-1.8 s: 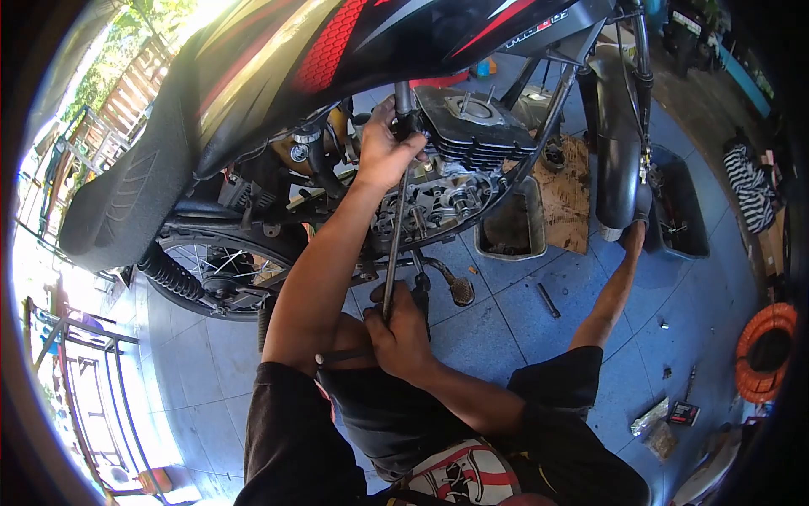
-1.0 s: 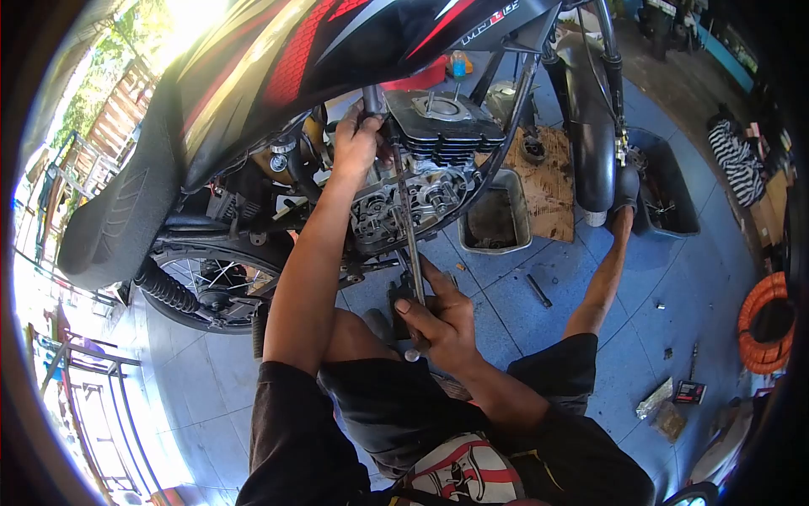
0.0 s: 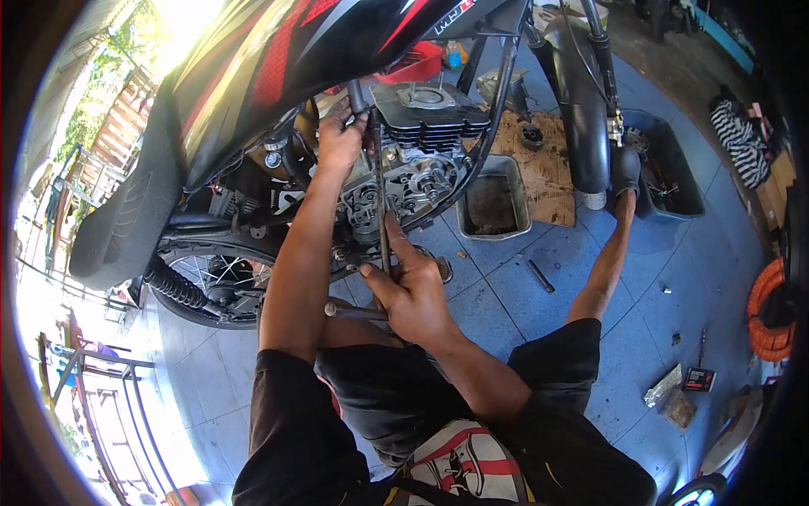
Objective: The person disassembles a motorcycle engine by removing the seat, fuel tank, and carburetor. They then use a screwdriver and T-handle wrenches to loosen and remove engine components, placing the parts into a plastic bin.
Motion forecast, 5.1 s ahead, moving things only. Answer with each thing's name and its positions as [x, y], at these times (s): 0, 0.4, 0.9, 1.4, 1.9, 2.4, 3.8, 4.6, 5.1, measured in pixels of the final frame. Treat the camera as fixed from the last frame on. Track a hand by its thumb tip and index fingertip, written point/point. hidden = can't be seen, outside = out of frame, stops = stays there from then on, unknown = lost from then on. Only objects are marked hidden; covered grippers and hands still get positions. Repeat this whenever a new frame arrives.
metal T-handle wrench: [382, 221] [399, 218] [499, 297] [481, 280] [501, 277] [513, 298] [493, 308] stops
silver carburetor: [332, 130] [333, 126] [333, 124] [333, 127] [320, 141] [329, 142] [332, 137] [330, 134] [323, 142]
left hand: [368, 113]/[364, 99] [363, 114]/[357, 101] [372, 112]/[357, 101] [364, 114]/[351, 104] [324, 135]/[308, 130] [353, 166]/[336, 132] [348, 147]/[339, 155] [341, 147]/[334, 146] [340, 153]/[326, 133]
right hand: [371, 272]/[390, 219] [397, 274]/[409, 222] [498, 352]/[508, 311] [493, 352]/[501, 312] [516, 336]/[518, 302] [516, 318]/[516, 307] [368, 168]/[347, 137] [356, 154]/[327, 108] [357, 153]/[331, 107]

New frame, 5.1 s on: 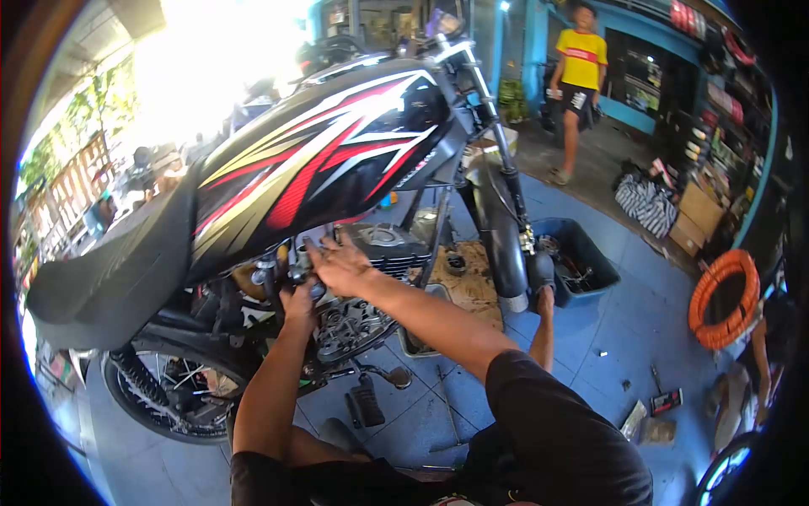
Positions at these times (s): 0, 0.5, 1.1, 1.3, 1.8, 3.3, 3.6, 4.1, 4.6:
silver carburetor: [300, 268] [293, 269] [287, 268] [283, 269] [280, 271] [295, 267] [295, 267] [297, 273] [300, 266]
left hand: [315, 279]/[300, 260] [312, 272]/[295, 260] [297, 277]/[282, 266] [295, 279]/[279, 269] [293, 280]/[277, 271] [309, 274]/[282, 276] stops
right hand: [331, 280]/[313, 239] [330, 275]/[312, 238] [324, 266]/[308, 242] [322, 271]/[317, 259] [306, 257]/[309, 246] [329, 266]/[322, 249] [329, 264]/[322, 247] [328, 271]/[323, 253] [333, 265]/[318, 253]

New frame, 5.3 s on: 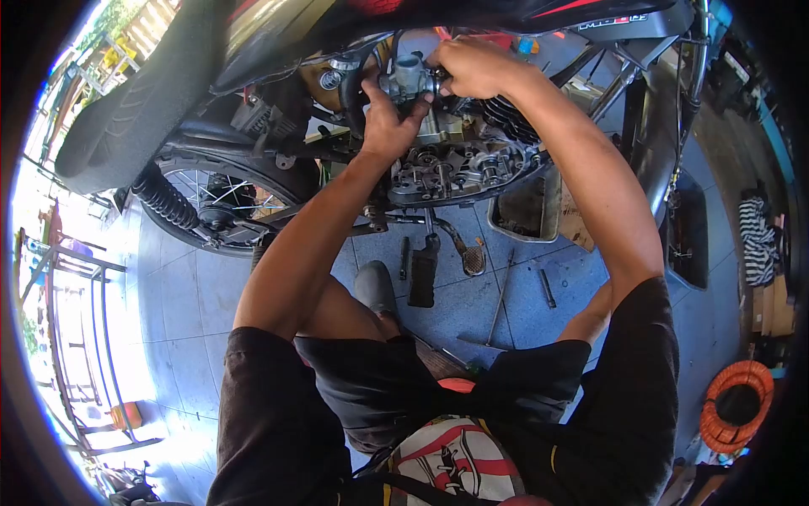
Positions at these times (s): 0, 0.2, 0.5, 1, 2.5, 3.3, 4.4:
silver carburetor: [408, 78] [407, 79] [410, 81] [417, 82] [427, 83] [414, 78] [421, 80]
green-handled screwdriver: [463, 362] [463, 362] [463, 362] [463, 362] [468, 361] [542, 246] [479, 135]
left hand: [432, 99]/[379, 71] [435, 102]/[375, 80] [447, 110]/[387, 88] [454, 117]/[389, 89] [451, 102]/[436, 64] [441, 100]/[441, 62] [440, 100]/[440, 63]
right hand: [447, 88]/[431, 63] [442, 81]/[417, 43] [505, 70]/[509, 43] [527, 82]/[547, 77] [472, 372]/[469, 363] [528, 274]/[559, 239] [481, 153]/[497, 128]

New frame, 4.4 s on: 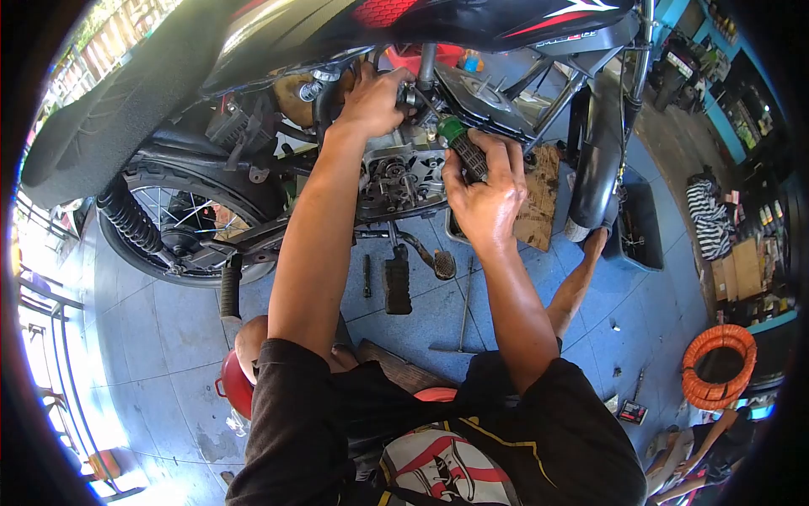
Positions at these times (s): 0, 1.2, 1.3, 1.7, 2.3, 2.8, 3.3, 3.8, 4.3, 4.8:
green-handled screwdriver: [458, 139] [455, 138] [457, 129] [452, 142] [447, 135] [437, 131] [436, 130] [435, 132] [425, 108] [446, 101]
left hand: [409, 113]/[410, 78] [411, 111]/[409, 77] [414, 111]/[411, 78] [414, 108]/[406, 78] [414, 109]/[409, 76] [415, 106]/[409, 81] [410, 101]/[408, 79] [416, 105]/[409, 80] [417, 103]/[409, 81] [422, 100]/[411, 78]
right hand: [458, 155]/[475, 131] [454, 151]/[489, 128] [454, 157]/[487, 132] [463, 150]/[481, 144] [461, 149]/[481, 144] [455, 156]/[468, 128] [437, 156]/[455, 133] [445, 159]/[444, 125] [446, 132]/[435, 110] [460, 108]/[465, 106]

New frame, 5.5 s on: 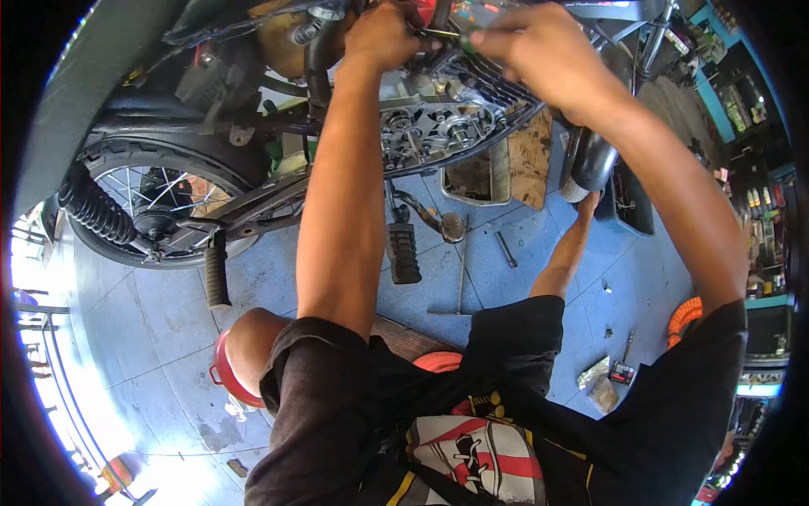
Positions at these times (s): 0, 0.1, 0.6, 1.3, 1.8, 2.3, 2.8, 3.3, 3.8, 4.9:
green-handled screwdriver: [473, 43] [481, 40] [470, 42] [474, 38] [467, 46] [468, 41] [460, 41] [450, 39] [454, 41] hidden
left hand: [432, 50]/[419, 22] [439, 45]/[418, 23] [434, 47]/[414, 27] [433, 45]/[413, 25] [432, 47]/[414, 26] [426, 55]/[400, 10] [429, 42]/[373, 11] [427, 44]/outside [421, 36]/[384, 3] [422, 34]/[402, 1]
right hand: [466, 45]/[483, 42] [489, 42]/[500, 51] [477, 47]/[491, 34] [483, 56]/[502, 48] [483, 81]/[471, 53] [499, 71]/[484, 42] [497, 82]/[471, 56] [487, 73]/[484, 54] [486, 80]/[492, 69] [476, 77]/[486, 68]

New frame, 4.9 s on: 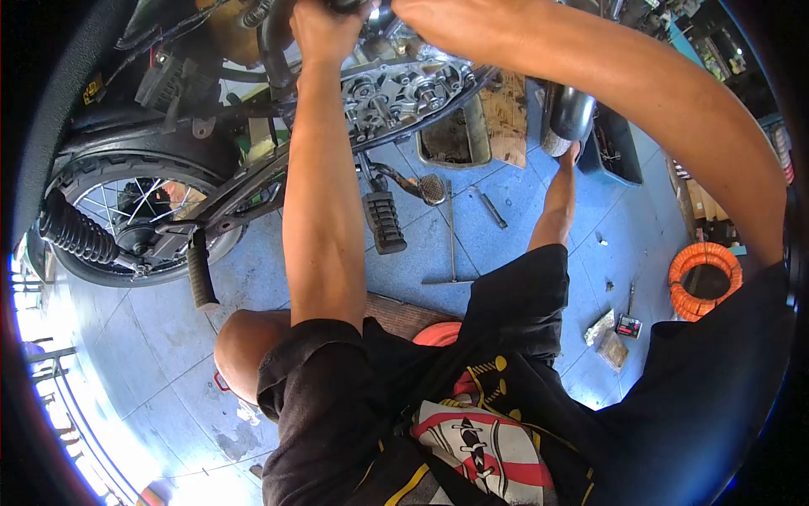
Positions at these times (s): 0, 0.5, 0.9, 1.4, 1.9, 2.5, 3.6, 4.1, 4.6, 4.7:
silver carburetor: [345, 6] [344, 3] [343, 4] [341, 6] [340, 9] [343, 9] [325, 20] stops
green-handled screwdriver: hidden outside outside outside [461, 135] [486, 229] [470, 243] [469, 264] stops
throttle slide with spring and cap: [257, 13] [257, 13] [257, 13] [257, 13] [257, 13] [257, 13] [266, 9] [283, 12] outside [266, 8]

